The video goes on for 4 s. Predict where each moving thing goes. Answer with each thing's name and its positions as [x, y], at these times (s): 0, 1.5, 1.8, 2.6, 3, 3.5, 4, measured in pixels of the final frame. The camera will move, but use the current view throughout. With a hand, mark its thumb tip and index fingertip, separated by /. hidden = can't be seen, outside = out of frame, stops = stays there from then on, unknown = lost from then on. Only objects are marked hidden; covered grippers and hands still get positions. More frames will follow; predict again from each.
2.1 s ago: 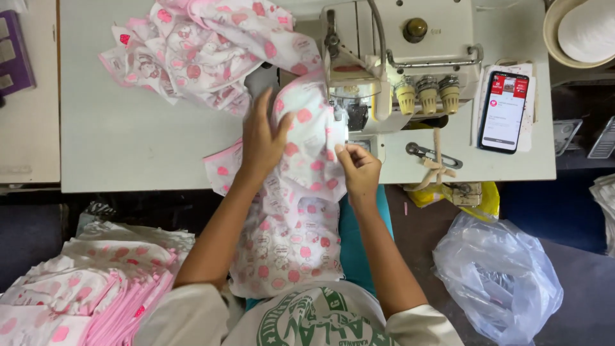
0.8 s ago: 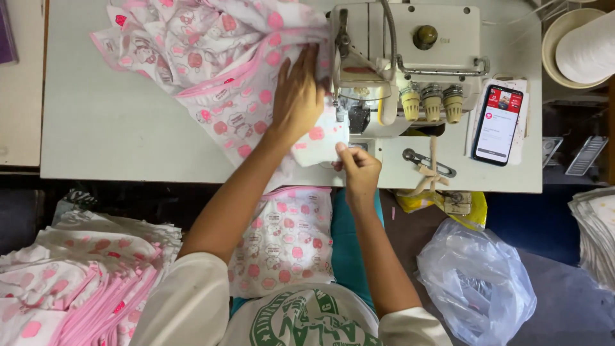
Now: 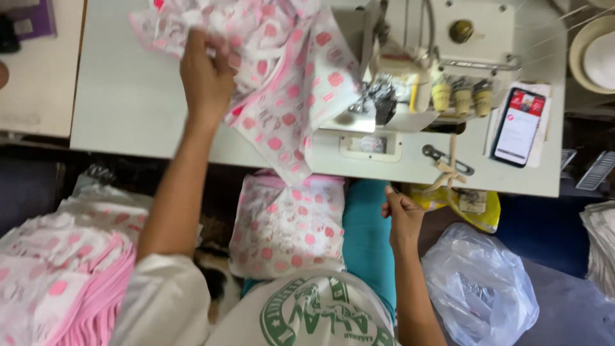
white and pink printed garment piece: [293, 101] [290, 62] stops
white and pink printed garment piece: [288, 227] [302, 236] [300, 236] [310, 241] [302, 241] outside outside
left hand: [232, 63]/[234, 65] [326, 189]/[332, 186] [325, 215]/[330, 216] [342, 207]/[339, 200] [317, 180]/[315, 177] [126, 293]/[170, 293] [186, 230]/[176, 226]
right hand: [387, 187]/[385, 207] [348, 194]/[345, 191] [342, 191]/[345, 187] [348, 205]/[354, 201] [324, 248]/[332, 244] [309, 311]/[304, 304] [372, 289]/[373, 279]

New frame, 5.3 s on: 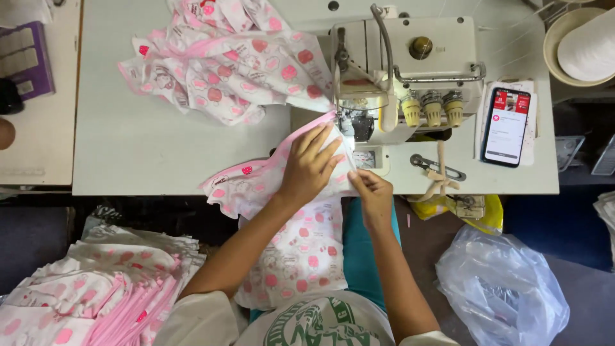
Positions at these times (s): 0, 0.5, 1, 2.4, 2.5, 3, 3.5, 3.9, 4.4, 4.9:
white and pink printed garment piece: [283, 173] [304, 170] [241, 145] [235, 85] [255, 95] [246, 101] stops
white and pink printed garment piece: [296, 252] [296, 252] [296, 252] [296, 252] [296, 252] [295, 253] [293, 251] [292, 251] [292, 256] [271, 263]
left hand: [343, 153]/[342, 139] [319, 112]/[321, 102] [291, 144]/[283, 116] [212, 82]/[214, 77] [257, 127]/[260, 126] [321, 209]/[323, 204] [319, 211]/[322, 200] [312, 253]/[314, 247] [323, 223]/[316, 215] [256, 224]/[254, 219]
right hand: [348, 171]/[347, 169] [343, 175]/[346, 176] [336, 183]/[337, 185] [366, 203]/[370, 220] [358, 206]/[363, 223] [353, 217]/[355, 223] [334, 193]/[339, 183] [326, 200]/[335, 192] [329, 216]/[334, 211] [304, 274]/[310, 273]

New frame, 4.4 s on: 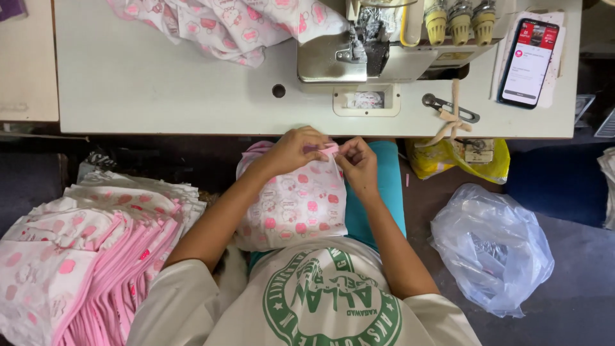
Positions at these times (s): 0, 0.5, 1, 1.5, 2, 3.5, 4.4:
white and pink printed garment piece: [296, 197] [267, 210] [175, 255] [254, 191] [296, 124] [265, 64] [247, 25]
left hand: [329, 160]/[322, 153] [263, 147]/[261, 142] [134, 180]/[133, 168] [221, 145]/[214, 132] [342, 48]/[336, 36] [328, 76]/[322, 36] [267, 17]/outside
right hand: [335, 157]/[340, 152] [310, 209]/[316, 208] [318, 218]/[319, 211] [373, 196]/[379, 192] [361, 146]/[378, 129] [345, 124]/[344, 126] [377, 113]/[377, 138]

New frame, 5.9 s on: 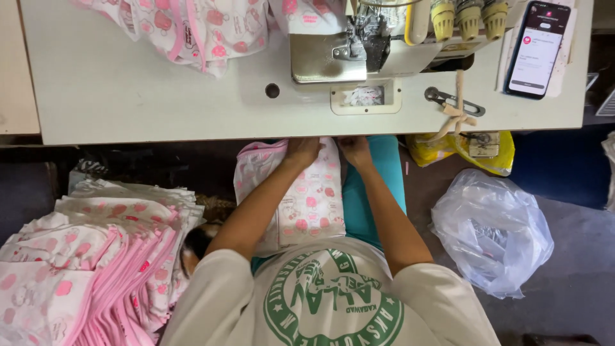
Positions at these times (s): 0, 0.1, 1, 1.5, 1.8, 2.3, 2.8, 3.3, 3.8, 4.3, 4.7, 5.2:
white and pink printed garment piece: [296, 197] [294, 196] [292, 196] [292, 217] [268, 223] [182, 311] [160, 333] [271, 231] [290, 204] [287, 106] stops
left hand: [320, 144]/[320, 135] [324, 141]/[323, 134] [334, 158]/[332, 155] [315, 172]/[313, 167] [279, 165]/[274, 160] [112, 333]/[119, 331] [36, 340]/outside [184, 189]/[169, 187] [203, 134]/[184, 141] [336, 53]/[332, 49] [368, 89]/[377, 82] [347, 81]/[350, 60]
right hand: [338, 140]/[343, 140] [336, 139]/[341, 138] [342, 153]/[341, 147] [322, 173]/[328, 170] [302, 213]/[309, 207] [291, 251]/[289, 242] [319, 260]/[323, 255] [395, 228]/[403, 228] [394, 243]/[413, 246] [345, 111]/[356, 97] [367, 113]/[364, 113] [352, 111]/[353, 108]

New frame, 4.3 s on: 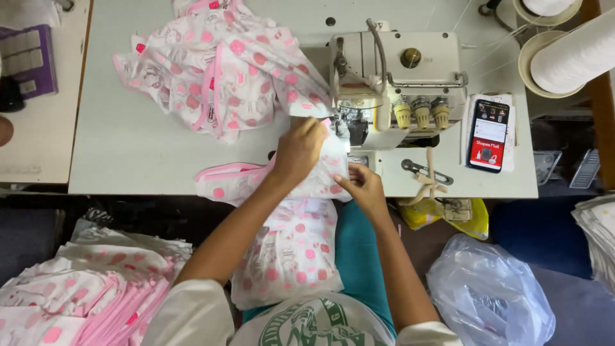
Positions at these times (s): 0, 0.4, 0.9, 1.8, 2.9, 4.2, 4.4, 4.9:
white and pink printed garment piece: [288, 173] [289, 173] [291, 170] [294, 157] [260, 99] [248, 102] stops
left hand: [328, 136]/[325, 133] [352, 163]/[359, 159] [336, 157]/[338, 142] [263, 166]/[257, 148] [298, 61]/[279, 41] [318, 208]/[321, 201] [319, 210]/[320, 204] [309, 249]/[313, 248]
right hand: [336, 179]/[345, 167] [356, 181]/[353, 180] [342, 179]/[343, 177] [336, 171]/[338, 173] [344, 151]/[350, 173] [345, 232]/[347, 237] [340, 217]/[341, 222] [324, 200]/[329, 194]

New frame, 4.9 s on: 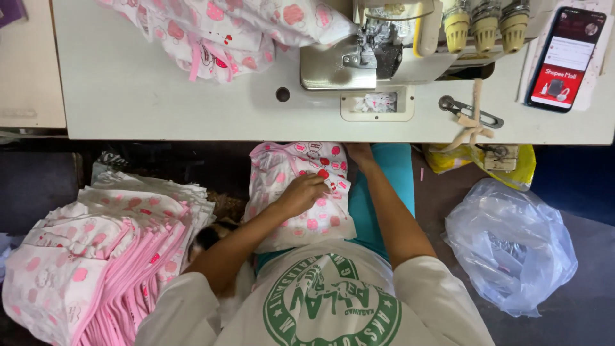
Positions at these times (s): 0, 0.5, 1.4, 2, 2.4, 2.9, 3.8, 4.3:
white and pink printed garment piece: [303, 197] [302, 203] hidden hidden hidden outside [304, 89] [312, 69]
left hand: [324, 193]/[328, 192] [336, 167]/[333, 163] [115, 272]/[102, 271] [172, 229]/[146, 231] [167, 189]/[157, 185] [212, 161]/[199, 150] [372, 80]/[368, 57] [319, 33]/[309, 6]
right hand: [342, 139]/[348, 133] [346, 158]/[347, 152] [307, 267]/[296, 253] [319, 206]/[322, 197] [342, 235]/[348, 237] [364, 242]/[378, 239] [376, 108]/[374, 106] [356, 97]/[356, 105]

